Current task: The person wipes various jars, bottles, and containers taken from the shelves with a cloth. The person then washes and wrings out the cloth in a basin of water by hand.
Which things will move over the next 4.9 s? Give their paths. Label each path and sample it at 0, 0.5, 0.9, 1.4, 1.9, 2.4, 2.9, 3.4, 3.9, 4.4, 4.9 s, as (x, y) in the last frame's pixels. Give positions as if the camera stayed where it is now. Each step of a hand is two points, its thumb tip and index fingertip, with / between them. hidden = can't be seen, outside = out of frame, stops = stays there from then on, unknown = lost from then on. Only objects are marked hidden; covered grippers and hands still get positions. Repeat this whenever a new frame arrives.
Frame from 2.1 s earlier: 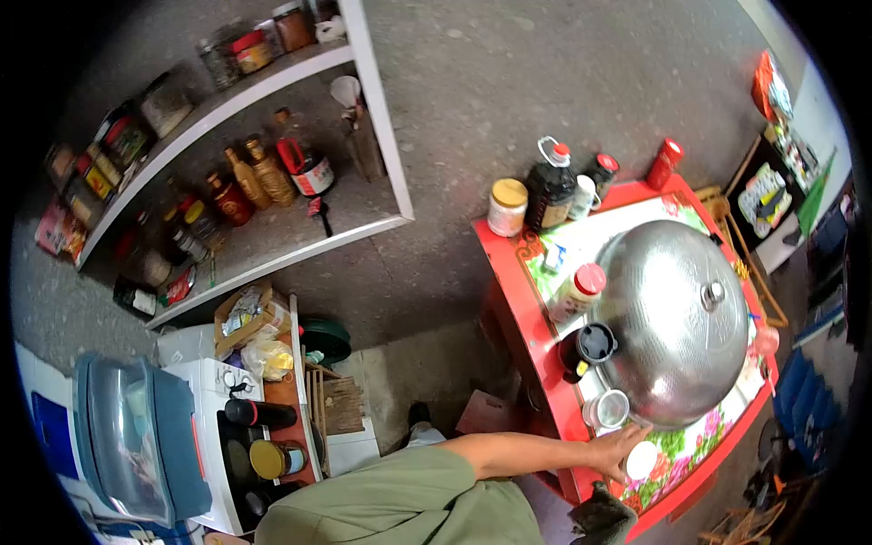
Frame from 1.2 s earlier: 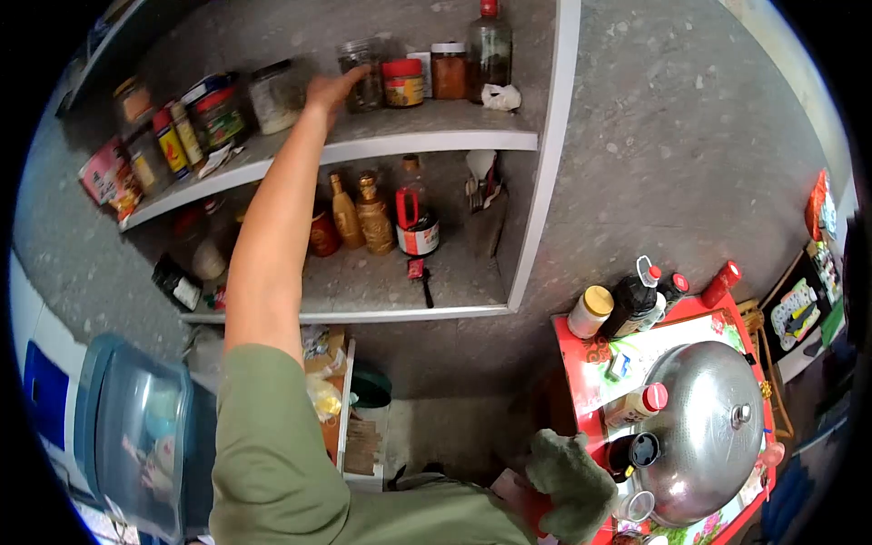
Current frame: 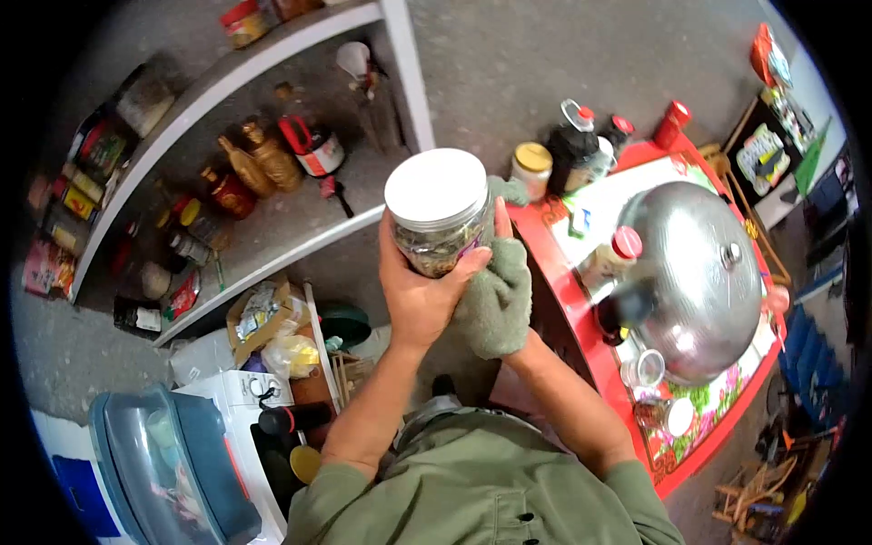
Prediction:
green cloth: (496, 293) (565, 325) (495, 292) (369, 276) (389, 273) (390, 257) (338, 252) (333, 187) (355, 280) (415, 280) (544, 343)
clear herb jar with white lid and purple label: (440, 218) (503, 339) (462, 331) (285, 246) (310, 214) (281, 194) (277, 177) (271, 220) (248, 194) (343, 213) (506, 240)
left hand: (486, 249)/(414, 194) (532, 372)/(517, 300) (475, 371)/(456, 299) (276, 275)/(277, 209) (333, 270)/(275, 186) (269, 243)/(271, 166) (243, 202)/(242, 171) (283, 268)/(276, 189) (276, 228)/(256, 190) (376, 259)/(337, 190) (516, 264)/(501, 220)
right hand: (462, 263)/(499, 204) (531, 325)/(512, 283) (447, 290)/(431, 277) (335, 237)/(346, 168) (376, 200)/(359, 202) (365, 199)/(373, 193) (307, 221)/(315, 185) (296, 151)/(297, 131) (320, 264)/(322, 226) (400, 266)/(402, 249) (546, 327)/(558, 315)

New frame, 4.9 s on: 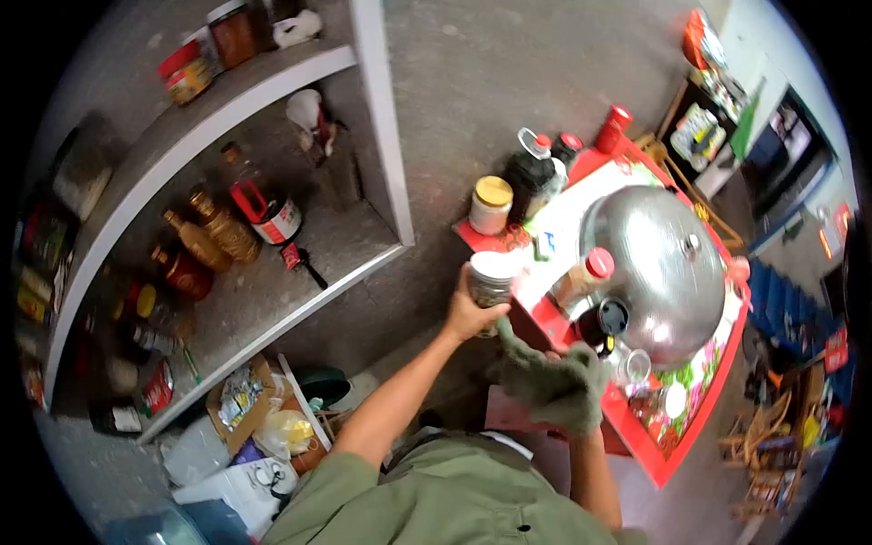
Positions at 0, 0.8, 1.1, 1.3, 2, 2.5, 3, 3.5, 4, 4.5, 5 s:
green cloth: (555, 381) (619, 387) (569, 370) (523, 368) (467, 352) (165, 259) (189, 284) (275, 304) (323, 286) (362, 316) (383, 259)
clear herb jar with white lid and purple label: (490, 286) (553, 253) stops
small jar with red lid and yellow label: (185, 72) (185, 72) (185, 72) (185, 72) (187, 61) (120, 262) (171, 265) (271, 331) (293, 361) (303, 346) (351, 323)
left hand: (505, 308)/(480, 266) (553, 294)/(528, 245) (415, 163)/(391, 115) (190, 69)/(140, 82) (202, 63)/(170, 65) (234, 306)/(156, 196) (198, 277)/(188, 213) (234, 302)/(280, 265) (276, 366)/(316, 301) (331, 383)/(338, 308) (361, 345)/(329, 267)
right hand: (555, 367)/(560, 352) (652, 376)/(613, 367) (603, 350)/(559, 345) (545, 336)/(504, 339) (498, 353)/(466, 305) (146, 288)/(95, 207) (172, 305)/(147, 228) (234, 314)/(214, 269) (293, 318)/(262, 284) (309, 339)/(289, 292) (370, 214)/(329, 219)

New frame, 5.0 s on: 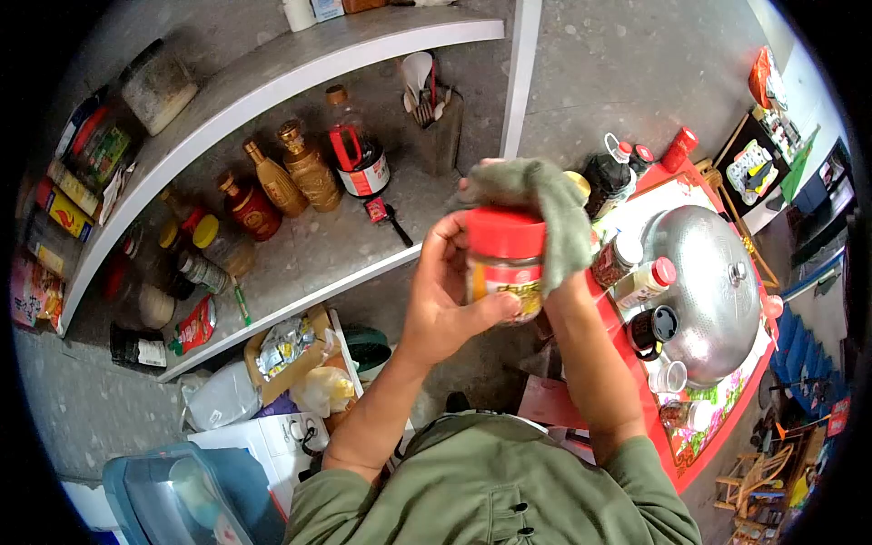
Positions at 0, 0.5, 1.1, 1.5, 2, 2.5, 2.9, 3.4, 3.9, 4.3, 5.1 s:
green cloth: (545, 211) (520, 290) (605, 315) (641, 356) (669, 409) (675, 392) (625, 359) (605, 356) (605, 365) (612, 352) (673, 325)
small jar with red lid and yellow label: (504, 264) (458, 236) (589, 308) (632, 333) (616, 302) stops
large glass liquor bottle with red cap: outside outside outside outside outside outside outside outside outside outside (608, 376)
left hand: (511, 287)/(477, 211) (469, 249)/(421, 203) (595, 331)/(592, 276) (638, 355)/(638, 307) (623, 313)/(619, 282) (618, 312)/(607, 271) (547, 138)/(543, 114) outside outside unknown
right hand: (542, 169)/(497, 165) (476, 277)/(491, 223) (599, 295)/(589, 287) (646, 331)/(640, 327) (701, 408)/(688, 393) (708, 389)/(692, 371) (655, 339)/(634, 327) (649, 341)/(620, 323) (637, 354)/(611, 332) (656, 328)/(621, 309) (664, 286)/(627, 247)

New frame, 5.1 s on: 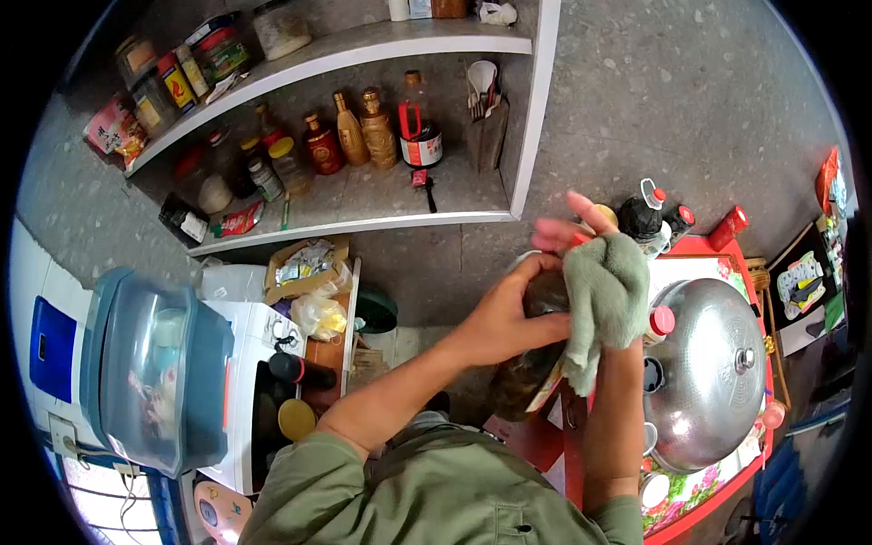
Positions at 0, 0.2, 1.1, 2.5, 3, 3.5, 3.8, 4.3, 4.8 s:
green cloth: (604, 297) (625, 296) (606, 271) (578, 289) (551, 316) (542, 314) (525, 319) (516, 318) hidden
large glass liquor bottle with red cap: (534, 341) (548, 361) (493, 289) (556, 224) (496, 248) (487, 235) (515, 241) (484, 262) (469, 254)
left hand: (576, 320)/(565, 259) (579, 349)/(577, 295) (461, 296)/(527, 285) (519, 266)/(510, 229) (508, 305)/(513, 238) (521, 281)/(495, 221) (539, 289)/(482, 207) (497, 307)/(490, 251) (485, 290)/(463, 232)
right hand: (589, 242)/(568, 209) (612, 250)/(598, 226) (615, 242)/(587, 213) (524, 273)/(606, 209) (508, 319)/(523, 251) (547, 281)/(521, 260) (528, 271)/(503, 261) (499, 293)/(483, 289) (487, 273)/(469, 269)

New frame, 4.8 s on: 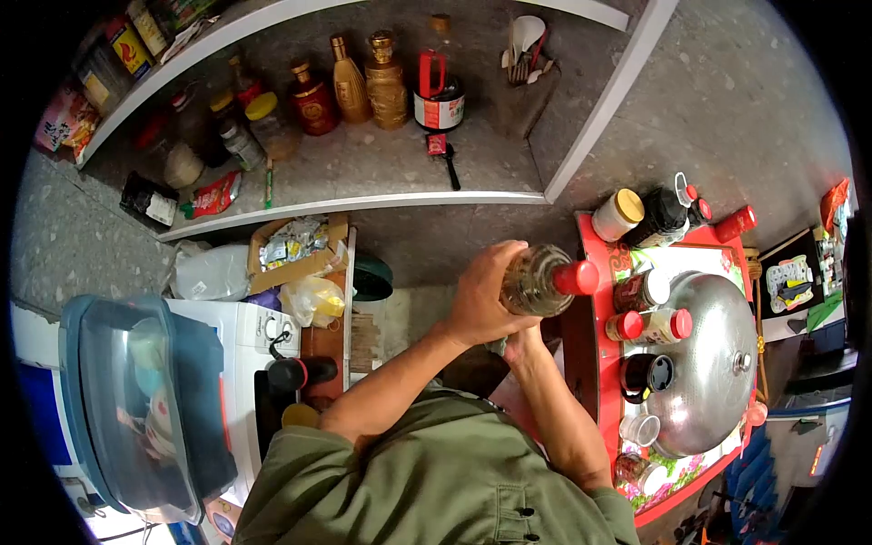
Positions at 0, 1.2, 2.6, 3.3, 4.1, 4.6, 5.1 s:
green cloth: hidden (556, 325) (494, 226) (573, 293) (597, 300) (565, 237) (572, 229)
large glass liquor bottle with red cap: (538, 281) (348, 115) (350, 108) stops
small white pill bottle: hidden hidden outside outside outside (509, 22) (542, 155)
left hand: (540, 311)/(523, 243) (365, 121)/(342, 104) (505, 171)/(505, 185) outside outside (537, 240)/(541, 251) (538, 210)/(550, 233)
right hand: (527, 275)/(504, 265) (612, 300)/(594, 289) (627, 238)/(603, 246) (590, 260)/(570, 252) (577, 278)/(583, 286) (541, 239)/(549, 202) (542, 227)/(560, 200)

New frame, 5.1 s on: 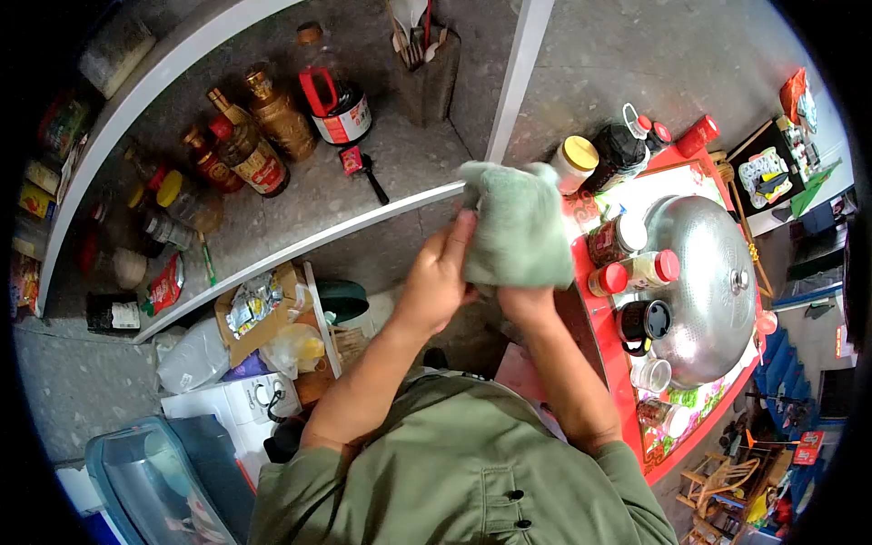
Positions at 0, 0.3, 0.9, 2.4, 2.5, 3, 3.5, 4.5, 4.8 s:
green cloth: (514, 228) (529, 251) (539, 275) (536, 255) (534, 261) (511, 303) (555, 289) (552, 324) (598, 370)
small white pill bottle: (445, 168) (485, 229) (482, 281) (498, 251) (488, 263) (452, 261) (507, 292) (538, 321) (592, 345)
left hand: (467, 223)/(491, 237) (482, 247)/(471, 202) (471, 271)/(484, 243) (490, 289)/(489, 229) (488, 292)/(482, 225) (465, 264)/(461, 225) (511, 318)/(510, 269) (546, 336)/(557, 302) (594, 357)/(608, 330)
right hand: (478, 237)/(492, 197) (483, 252)/(501, 202) (495, 268)/(495, 231) (495, 266)/(506, 229) (497, 264)/(513, 226) (479, 301)/(490, 262) (571, 269)/(537, 257) (558, 307)/(543, 293) (609, 357)/(604, 347)

